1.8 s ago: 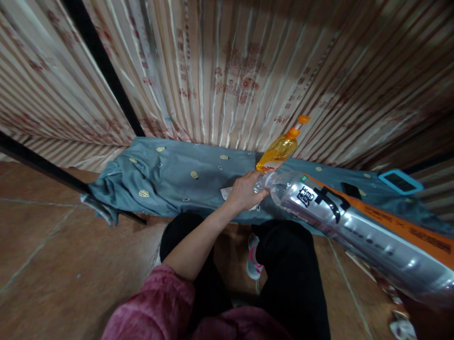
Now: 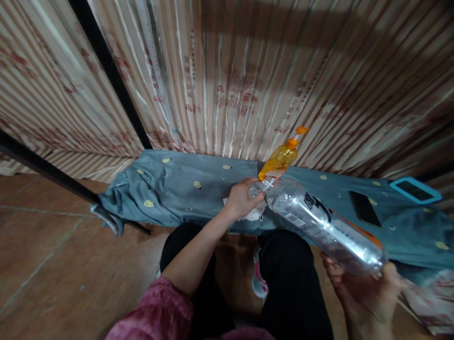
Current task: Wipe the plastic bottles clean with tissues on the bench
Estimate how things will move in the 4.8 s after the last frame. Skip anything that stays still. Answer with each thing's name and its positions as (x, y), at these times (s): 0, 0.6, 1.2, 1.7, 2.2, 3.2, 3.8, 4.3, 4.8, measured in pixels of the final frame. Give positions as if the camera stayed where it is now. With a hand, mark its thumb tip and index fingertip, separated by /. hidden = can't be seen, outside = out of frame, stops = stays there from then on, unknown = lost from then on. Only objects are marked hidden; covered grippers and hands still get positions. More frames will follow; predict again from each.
large clear bottle with orange and silver label: (323, 223) (304, 213) (305, 215) (306, 216) (305, 221) (203, 205) (211, 181) (213, 180) (214, 178)
small clear bottle with pink label: (254, 193) (253, 193) (249, 190) (246, 184) (245, 188) stops
white bottle cap: hidden hidden hidden hidden hidden (303, 216) (297, 213) (243, 157) (227, 161)
left hand: (263, 194)/(261, 183) (264, 199)/(260, 183) (258, 196)/(254, 175) (255, 190)/(248, 171) (255, 199)/(233, 175) (219, 216)/(197, 204) (219, 192)/(204, 178) (216, 192)/(201, 173) (212, 192)/(202, 173)
right hand: (382, 258)/(349, 239) (340, 236)/(311, 221) (339, 243)/(298, 227) (345, 248)/(298, 229) (345, 256)/(292, 235) (270, 243)/(267, 232) (293, 213)/(295, 212) (242, 165)/(238, 153) (230, 171)/(228, 158)

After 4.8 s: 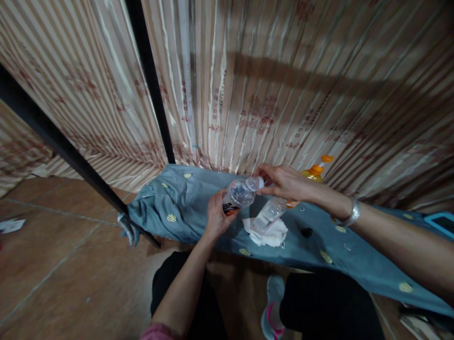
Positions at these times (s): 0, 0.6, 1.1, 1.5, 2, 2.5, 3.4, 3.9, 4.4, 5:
large clear bottle with orange and silver label: (237, 196) (235, 197) (233, 195) (234, 194) (233, 194) (231, 194) (215, 185) stops
white bottle cap: (258, 183) (254, 182) (250, 179) (250, 179) (249, 177) (245, 176) (218, 165) stops
black bottle cap: (306, 232) (306, 232) (306, 232) (306, 232) (306, 232) (306, 232) (306, 232) (306, 229) (305, 225) (289, 198)
left hand: (234, 210)/(226, 191) (233, 210)/(226, 190) (233, 209)/(224, 189) (233, 208)/(224, 188) (234, 207)/(224, 187) (233, 206)/(222, 187) (227, 198)/(203, 180) (230, 208)/(202, 184) (275, 227)/(258, 196) (274, 224)/(270, 204)
right hand: (258, 192)/(256, 180) (252, 190)/(251, 183) (247, 186)/(246, 181) (246, 188)/(246, 180) (240, 183)/(244, 175) (242, 183)/(245, 176) (305, 210)/(305, 199) (302, 232)/(310, 223) (301, 223)/(301, 222) (289, 203)/(280, 193)

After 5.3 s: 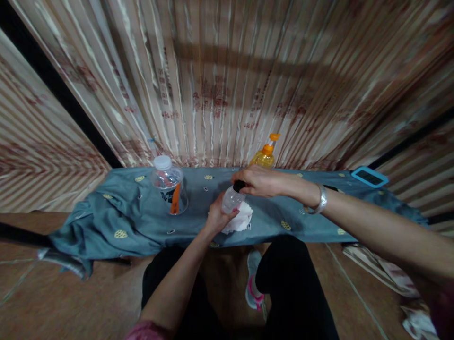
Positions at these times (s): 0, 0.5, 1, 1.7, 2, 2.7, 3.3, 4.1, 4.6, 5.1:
right hand: (242, 189)/(235, 188) (233, 194)/(238, 183) (234, 196)/(235, 183) (232, 196)/(236, 184) (238, 194)/(236, 186) (232, 193)/(240, 187) (232, 191)/(232, 184) stops

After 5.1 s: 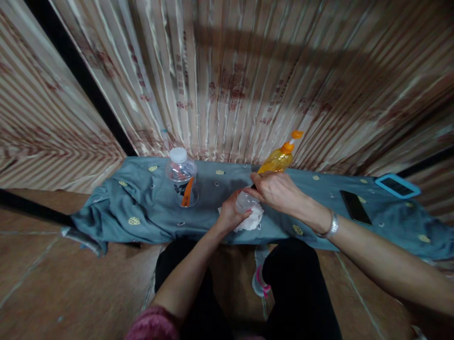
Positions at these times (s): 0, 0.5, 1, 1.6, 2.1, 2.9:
white tissue: (250, 219) (250, 219) (250, 219) (248, 223) (259, 207) (251, 193)
right hand: (246, 186)/(255, 185) (247, 189)/(255, 185) (267, 189)/(259, 198) (251, 212)/(248, 208) (267, 198)/(269, 202) (248, 189)/(253, 178)

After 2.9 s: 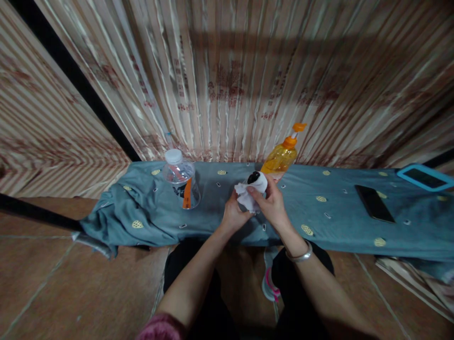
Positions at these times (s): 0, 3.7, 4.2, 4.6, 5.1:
white tissue: (250, 192) (258, 215) (254, 217) (255, 213) (268, 199)
left hand: (254, 209)/(247, 190) (251, 212)/(241, 191) (253, 211)/(236, 185) (251, 206)/(237, 185) (249, 208)/(240, 190)
right hand: (248, 188)/(254, 177) (245, 221)/(239, 213) (246, 221)/(242, 208) (249, 219)/(241, 208) (246, 197)/(242, 192)

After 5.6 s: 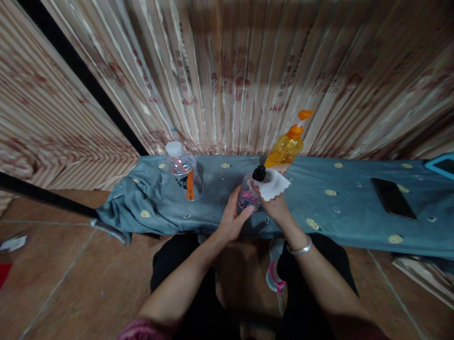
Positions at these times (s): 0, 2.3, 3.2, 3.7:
white tissue: (273, 185) (270, 191) (265, 202) (265, 203)
left hand: (252, 207)/(243, 186) (258, 209)/(246, 189) (262, 211)/(245, 187) (261, 204)/(248, 187)
right hand: (253, 187)/(248, 183) (242, 191)/(247, 188) (242, 206)/(244, 207) (245, 208)/(244, 205)

